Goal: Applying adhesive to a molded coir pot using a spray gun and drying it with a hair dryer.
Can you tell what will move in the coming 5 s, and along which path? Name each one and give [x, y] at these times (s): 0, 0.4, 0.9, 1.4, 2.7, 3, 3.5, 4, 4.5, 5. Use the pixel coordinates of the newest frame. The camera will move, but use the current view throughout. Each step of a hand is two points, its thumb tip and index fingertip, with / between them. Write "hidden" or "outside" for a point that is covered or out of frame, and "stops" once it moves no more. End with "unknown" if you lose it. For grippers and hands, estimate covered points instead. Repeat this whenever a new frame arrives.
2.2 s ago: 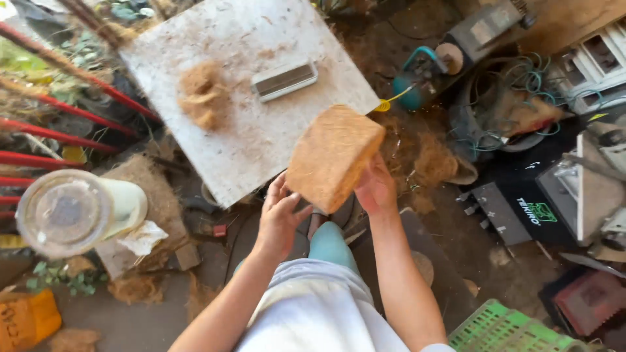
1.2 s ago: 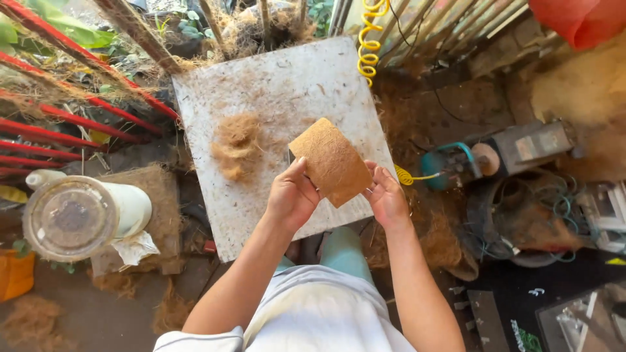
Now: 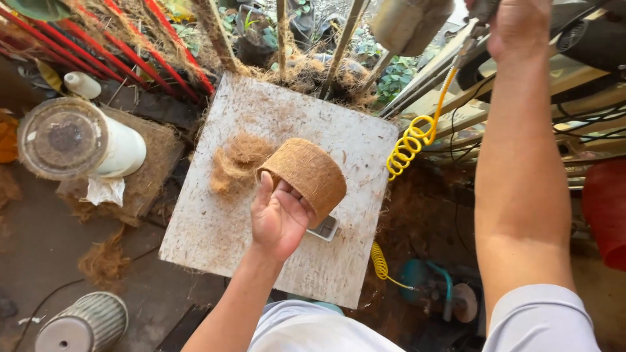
brown coir pot: [304, 179] [313, 170] [309, 144] [322, 144] [315, 161] [309, 154] [315, 169] [316, 169] [308, 165] [307, 169]
metal spray gun with canister: [435, 20] [441, 14] [473, 104] [385, 244] [374, 264] [369, 269] [370, 265] [373, 269] [368, 271] [364, 274]
left hand: [259, 172]/[297, 165] [259, 164]/[303, 154] [267, 138]/[301, 131] [276, 129]/[318, 132] [261, 135]/[303, 135] [266, 141]/[303, 135] [278, 156]/[310, 148] [276, 159]/[313, 156] [276, 163]/[314, 156] [275, 165]/[318, 159]
right hand: outside outside [486, 105]/[475, 118] [383, 253]/[390, 245] [374, 274]/[379, 265] [369, 278]/[374, 267] [365, 275]/[373, 266] [366, 276]/[377, 266] [364, 276]/[372, 270] [360, 278]/[368, 272]

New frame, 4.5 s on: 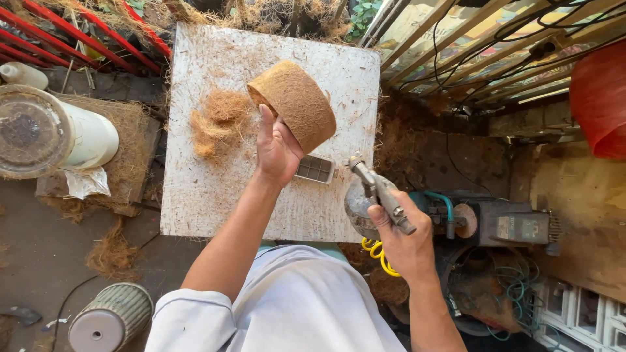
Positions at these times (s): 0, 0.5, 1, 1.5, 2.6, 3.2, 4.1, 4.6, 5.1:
brown coir pot: [293, 105] [292, 109] [296, 115] [298, 111] [292, 113] [302, 117] [292, 115] [291, 123] [298, 121]
metal spray gun with canister: [375, 199] [371, 203] [370, 202] [368, 200] [364, 201] [374, 198] [372, 198] [363, 206] [360, 202]
left hand: [259, 107]/[298, 94] [258, 110]/[302, 97] [258, 111]/[299, 97] [256, 110]/[295, 98] [251, 116]/[300, 109] [257, 114]/[298, 105] [254, 113]/[298, 106] [249, 116]/[296, 102] [260, 117]/[299, 103]
right hand: [371, 204]/[378, 198] [368, 207]/[375, 201] [365, 206]/[374, 198] [364, 206]/[371, 200] [358, 208]/[366, 202] [368, 204]/[377, 198] [365, 203]/[373, 200] [354, 212]/[362, 207] [351, 208]/[359, 203]

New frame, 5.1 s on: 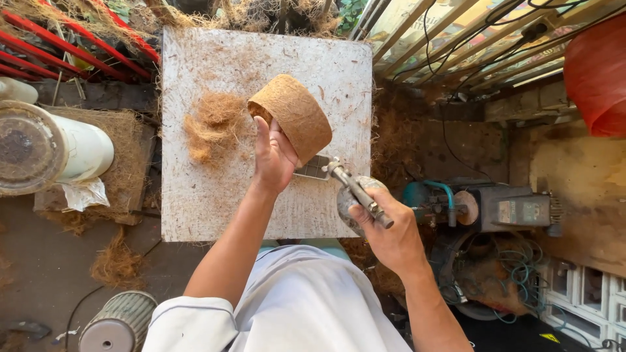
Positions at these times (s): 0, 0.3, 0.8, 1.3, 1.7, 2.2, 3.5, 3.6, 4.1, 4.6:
brown coir pot: [291, 118] [289, 116] [296, 123] [305, 133] [296, 131] [285, 124] [265, 118] [275, 127] [297, 133] [303, 137]
metal spray gun with canister: [359, 197] [357, 195] [358, 191] [364, 185] [363, 192] [366, 194] [360, 193] [359, 192] [369, 192] [384, 191]
left hand: [252, 117]/[292, 100] [250, 118]/[286, 102] [256, 116]/[291, 103] [279, 121]/[293, 116] [262, 126]/[273, 118] [239, 130]/[253, 116] [256, 121]/[264, 109] [262, 124]/[265, 110] [278, 130]/[280, 124] [275, 131]/[282, 124]
right hand: [350, 204]/[357, 198] [350, 197]/[359, 194] [352, 193]/[362, 189] [355, 191]/[364, 191] [359, 198]/[367, 197] [362, 201]/[367, 201] [356, 198]/[359, 194] [355, 198]/[360, 193] [368, 199]/[374, 206] [382, 190]/[387, 201]

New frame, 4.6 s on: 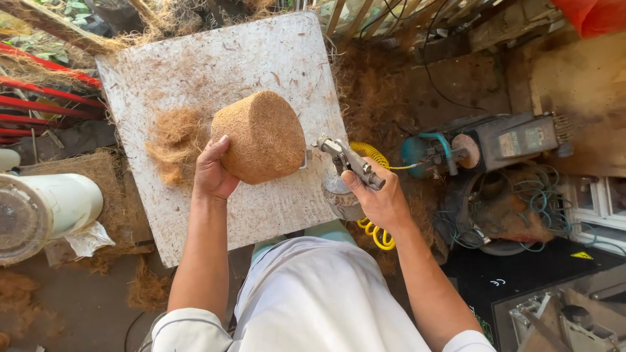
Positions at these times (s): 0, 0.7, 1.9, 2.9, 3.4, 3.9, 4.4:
brown coir pot: [258, 137] [245, 126] [243, 130] [242, 129] [249, 128] [248, 122] [247, 121]
metal spray gun with canister: [347, 173] [337, 186] [330, 187] [332, 196] [328, 194] [321, 193] [333, 184]
left hand: [227, 139]/[231, 130] [224, 132]/[228, 116] [192, 131]/[239, 113] [188, 137]/[238, 111] [190, 138]/[239, 114] [193, 132]/[244, 111] [202, 126]/[240, 113]
right hand: [344, 173]/[354, 182] [335, 192]/[340, 182] [321, 194]/[332, 190] [323, 203]/[331, 198] [319, 201]/[329, 196] [314, 202]/[322, 197] [324, 189]/[334, 185]

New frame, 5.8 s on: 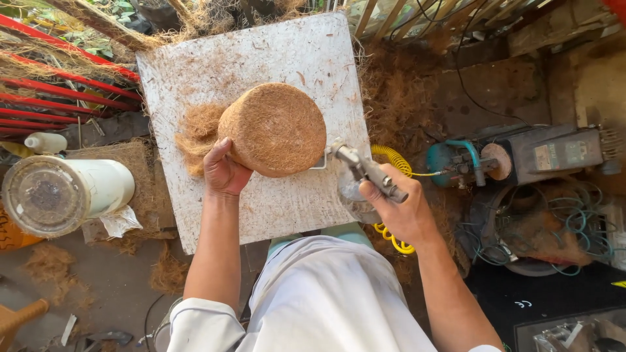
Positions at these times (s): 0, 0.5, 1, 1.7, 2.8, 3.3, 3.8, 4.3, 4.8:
brown coir pot: [273, 129] [274, 133] [248, 107] [272, 103] [286, 115] [299, 124] [299, 111] [292, 124] [267, 134]
metal spray gun with canister: [364, 179] [381, 166] [376, 178] [360, 176] [374, 158] [383, 151] [380, 157] [382, 163] [397, 165]
left hand: [227, 141]/[234, 122] [235, 138]/[237, 117] [230, 116]/[245, 95] [220, 104]/[269, 81] [270, 111]/[283, 104] [281, 129]/[281, 116] [302, 144]/[308, 137] [296, 156]/[300, 156] [285, 177]/[287, 178]
right hand: [358, 181]/[367, 184] [374, 166]/[386, 178] [373, 183]/[373, 175] [355, 188]/[360, 179] [367, 163]/[373, 164] [381, 149]/[387, 162] [374, 157]/[381, 162] [375, 165]/[382, 169] [393, 167]/[397, 160]

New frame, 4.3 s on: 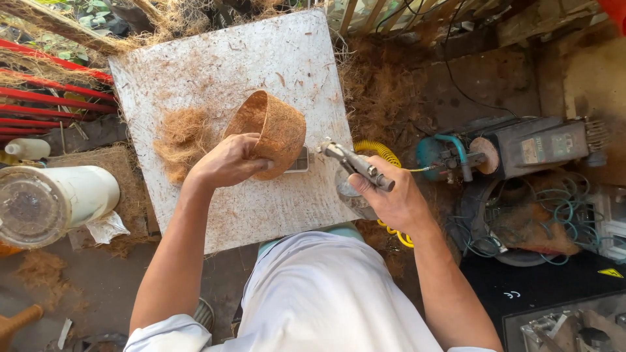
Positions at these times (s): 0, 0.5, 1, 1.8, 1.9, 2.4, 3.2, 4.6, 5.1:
brown coir pot: [266, 134] [247, 140] [260, 160] [243, 171] stops
metal spray gun with canister: [356, 173] [375, 172] [357, 189] [374, 238] [372, 242] [370, 248] [369, 243] [394, 218] [399, 192]
left hand: [271, 167]/[275, 166] [267, 183]/[269, 184] [281, 208]/[277, 186] [336, 242]/[356, 216] [338, 248]/[359, 225] [337, 250]/[358, 232] [333, 218]/[360, 223] [314, 211]/[324, 176] [238, 164]/[245, 148]
right hand: [349, 177]/[356, 179] [371, 174]/[376, 166] [356, 191]/[356, 187] [434, 256]/[381, 233] [433, 261]/[380, 235] [428, 265]/[381, 241] [423, 251]/[380, 244] [474, 234]/[411, 226] [466, 205]/[417, 181]

